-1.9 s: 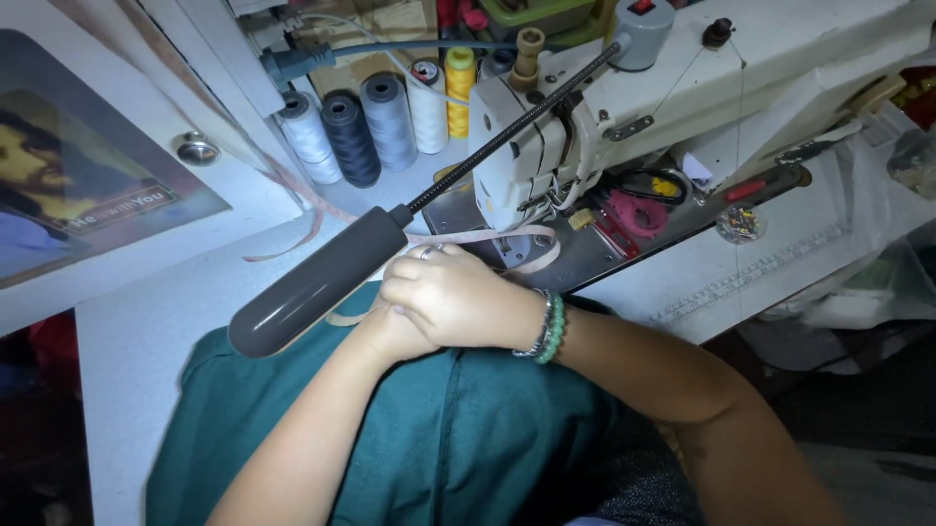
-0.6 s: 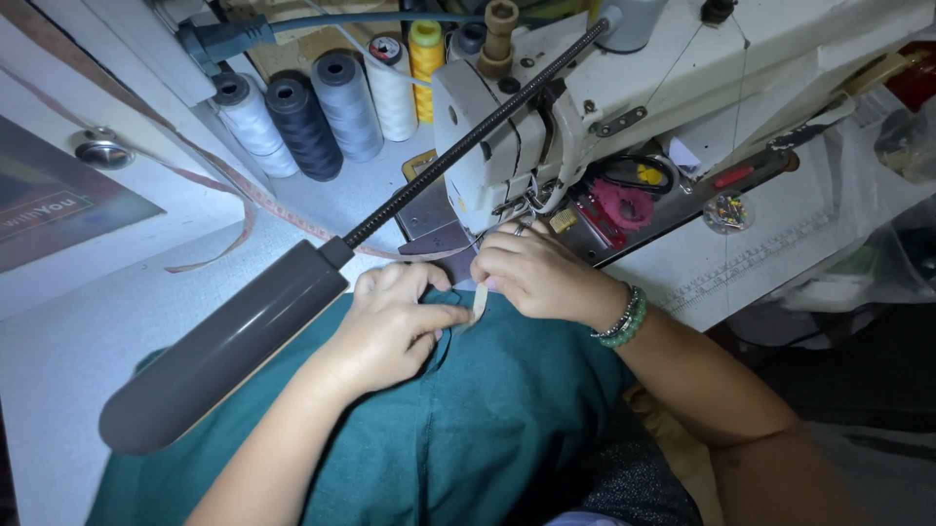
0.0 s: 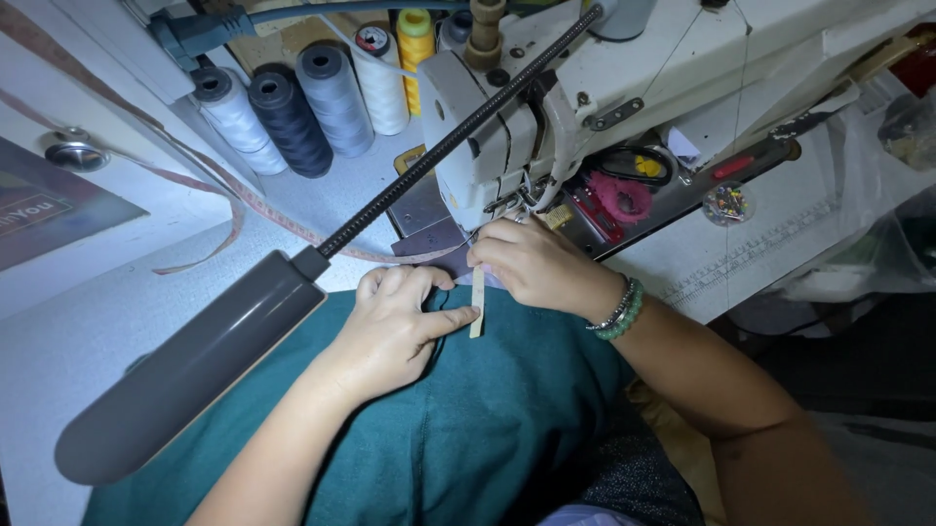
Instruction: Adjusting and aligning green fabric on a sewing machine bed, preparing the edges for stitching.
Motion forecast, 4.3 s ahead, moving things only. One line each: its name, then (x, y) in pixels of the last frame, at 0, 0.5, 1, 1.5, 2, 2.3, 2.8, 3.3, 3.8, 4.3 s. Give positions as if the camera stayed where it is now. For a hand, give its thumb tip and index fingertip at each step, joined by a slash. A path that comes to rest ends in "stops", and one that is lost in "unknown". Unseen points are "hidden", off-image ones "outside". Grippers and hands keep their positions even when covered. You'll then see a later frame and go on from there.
green fabric garment: (402, 424) (395, 427) (395, 427) (395, 427) (395, 427) (395, 427) (393, 428) (380, 425) (373, 433) (373, 438)
pale pink measuring tape: (409, 259) (405, 259) (408, 266) (400, 279) (405, 276) (406, 273) (395, 287) stops
left hand: (426, 330)/(468, 321) (427, 327)/(465, 314) (424, 329)/(467, 317) (424, 334)/(463, 323) (434, 341)/(454, 351) (437, 346)/(456, 355) (436, 345)/(450, 350) (437, 341)/(447, 309) (432, 339)/(430, 315) (424, 347)/(433, 342)
right hand: (486, 262)/(475, 267) (491, 257)/(475, 261) (489, 258)/(473, 261) (480, 326)/(480, 296) (477, 327)/(478, 297) (490, 308)/(487, 292) (486, 330)/(497, 293) (479, 334)/(475, 308) (475, 345)/(476, 337) (484, 352)/(467, 359)

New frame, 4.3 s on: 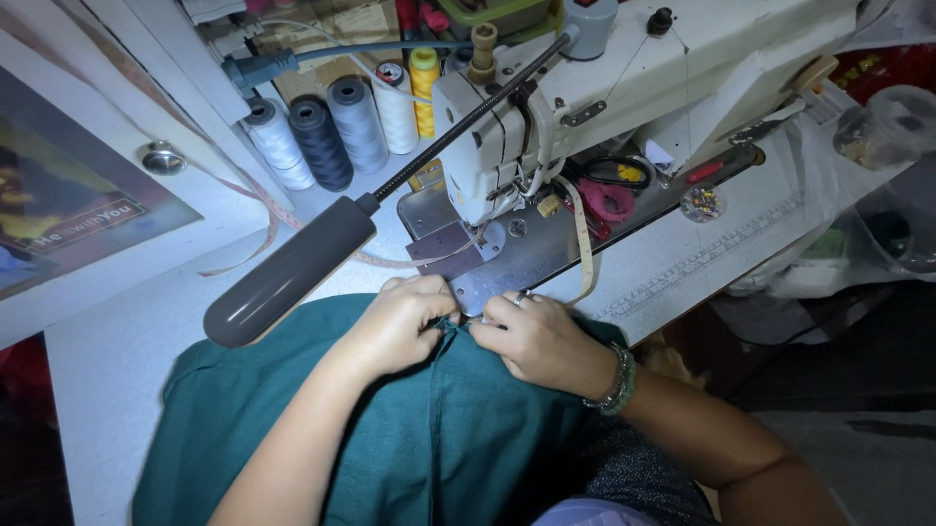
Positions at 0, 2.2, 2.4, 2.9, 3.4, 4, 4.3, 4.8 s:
green fabric garment: (395, 421) outside (233, 463) (197, 452) (202, 429) (204, 398) (200, 386) (187, 393)
pale pink measuring tape: (405, 263) (405, 263) (405, 263) (405, 263) (405, 263) (405, 263) (438, 233) (233, 249)
left hand: (441, 331)/(449, 326) outside (7, 516)/outside (402, 279)/(412, 254) (408, 263)/(410, 241) (447, 310)/(450, 303) (443, 311)/(449, 303) (438, 306)/(444, 300)
right hand: (496, 328)/(480, 337) (476, 388)/(458, 341) (462, 366)/(459, 313) (458, 365)/(454, 311) (458, 360)/(454, 307) (572, 288)/(557, 264) (586, 332)/(554, 343) (386, 336)/(341, 352)

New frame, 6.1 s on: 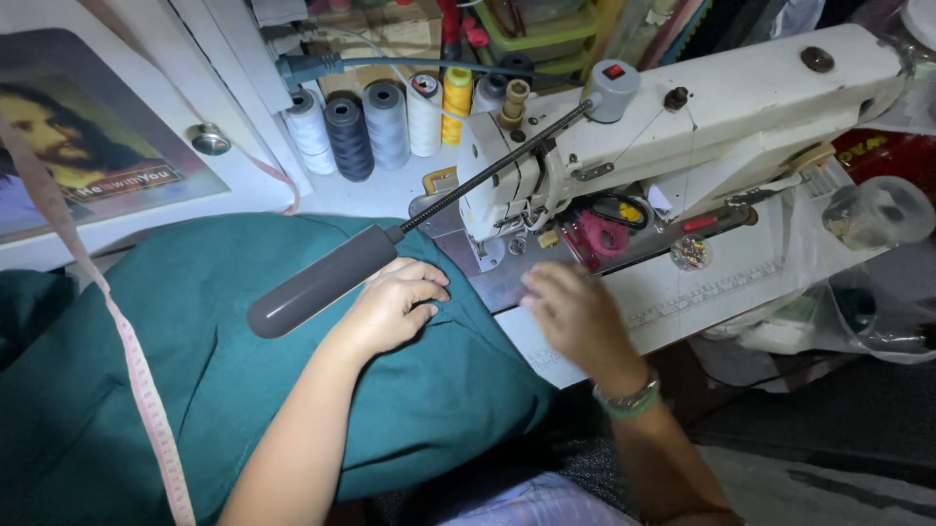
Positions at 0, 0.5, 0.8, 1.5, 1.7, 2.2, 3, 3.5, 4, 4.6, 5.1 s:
pale pink measuring tape: (111, 304) (111, 304) (111, 304) (111, 304) (111, 304) (111, 304) (482, 350) (466, 272) (443, 250) (440, 247) (389, 249)
left hand: (434, 310)/(442, 303) (445, 302)/(447, 301) (447, 305)/(453, 298) (448, 314)/(456, 299) (448, 302)/(452, 301) (442, 310)/(450, 297) (446, 310)/(449, 295) (445, 308)/(447, 293) (440, 308)/(439, 303) (436, 295)/(449, 271) (432, 294)/(439, 282)
right hand: (530, 305)/(524, 280) (468, 360)/(466, 333) (495, 386)/(484, 363) (514, 467)/(494, 447) (508, 405)/(487, 381) outside (552, 307)/(557, 308) (421, 378)/(403, 376) (514, 299)/(495, 290) (494, 286)/(484, 288) (489, 281)/(492, 292)

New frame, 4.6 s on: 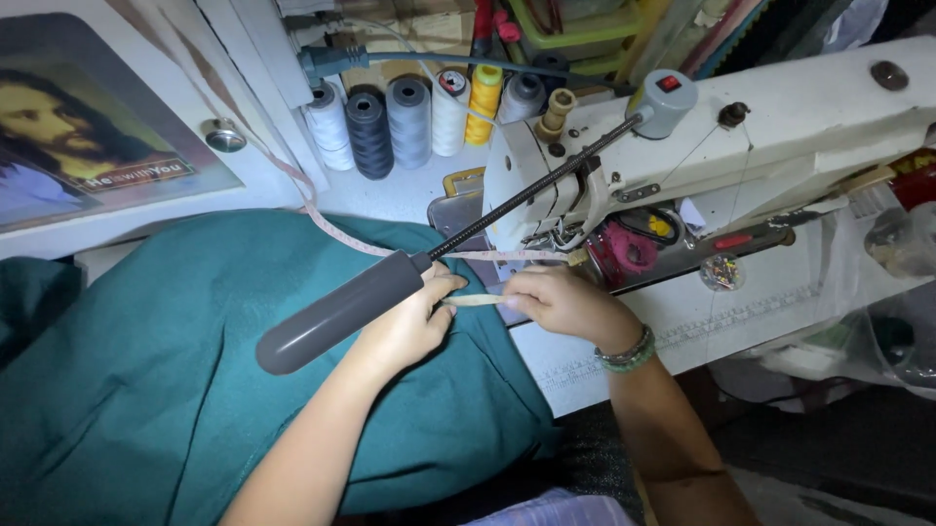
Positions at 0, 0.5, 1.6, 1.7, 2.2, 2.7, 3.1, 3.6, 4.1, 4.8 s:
pale pink measuring tape: (461, 254) (408, 257) (401, 255) (402, 255) (401, 253) (406, 250) stops
left hand: (454, 305)/(469, 280) (450, 302)/(458, 289) (460, 315)/(460, 293) (460, 315)/(460, 294) (467, 313)/(470, 290) (469, 310)/(470, 287) (467, 307)/(468, 284) (453, 311)/(450, 296) (458, 317)/(452, 286) (460, 315)/(460, 318)
right hand: (516, 298)/(505, 299) (511, 294)/(513, 305) (506, 293)/(503, 297) (506, 296)/(503, 296) (505, 299)/(501, 292) (502, 294)/(496, 296) (484, 317)/(481, 306) stops

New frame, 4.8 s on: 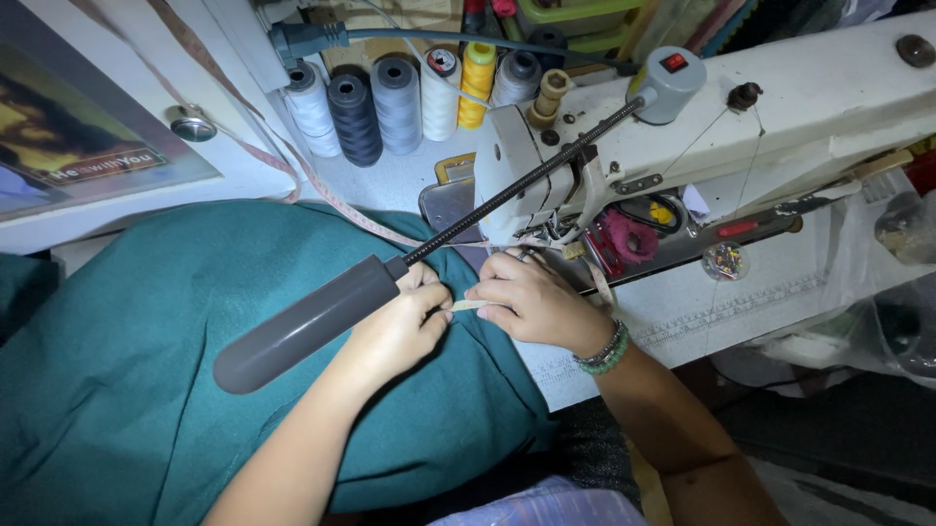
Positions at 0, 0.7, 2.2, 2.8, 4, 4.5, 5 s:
green fabric garment: (202, 358) (245, 353) (203, 334) (197, 333) (195, 343) stops
pale pink measuring tape: (398, 238) (428, 242) (401, 230) stops
left hand: (448, 308)/(449, 312) (264, 394)/(200, 355) (435, 304)/(432, 277) (434, 303)/(442, 299) (445, 312)/(438, 274) (449, 304)/(443, 299) (447, 306)/(449, 294)
right hand: (475, 311)/(475, 302) (481, 306)/(473, 300) (476, 291)/(464, 289) (490, 286)/(470, 293) (508, 297)/(482, 307) (500, 288)/(481, 294) (488, 290)/(480, 283)

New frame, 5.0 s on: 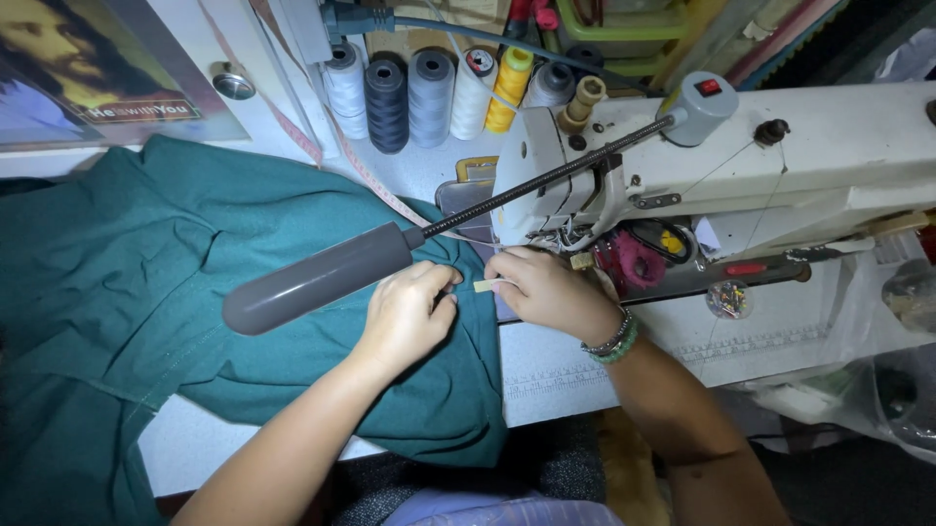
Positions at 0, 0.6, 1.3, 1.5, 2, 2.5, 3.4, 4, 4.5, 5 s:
pale pink measuring tape: (412, 218) (411, 216) (410, 216) (410, 216) (409, 215) (407, 216) (408, 216) (407, 215) (437, 229) (464, 233)
right hand: (494, 288)/(487, 280) (487, 281)/(484, 274) (483, 284)/(478, 278) (482, 285)/(478, 284) (478, 286)/(473, 289) (505, 280)/(485, 288) (509, 282)/(491, 286) (509, 282)/(486, 281) (531, 291)/(518, 263) (527, 317)/(530, 318)

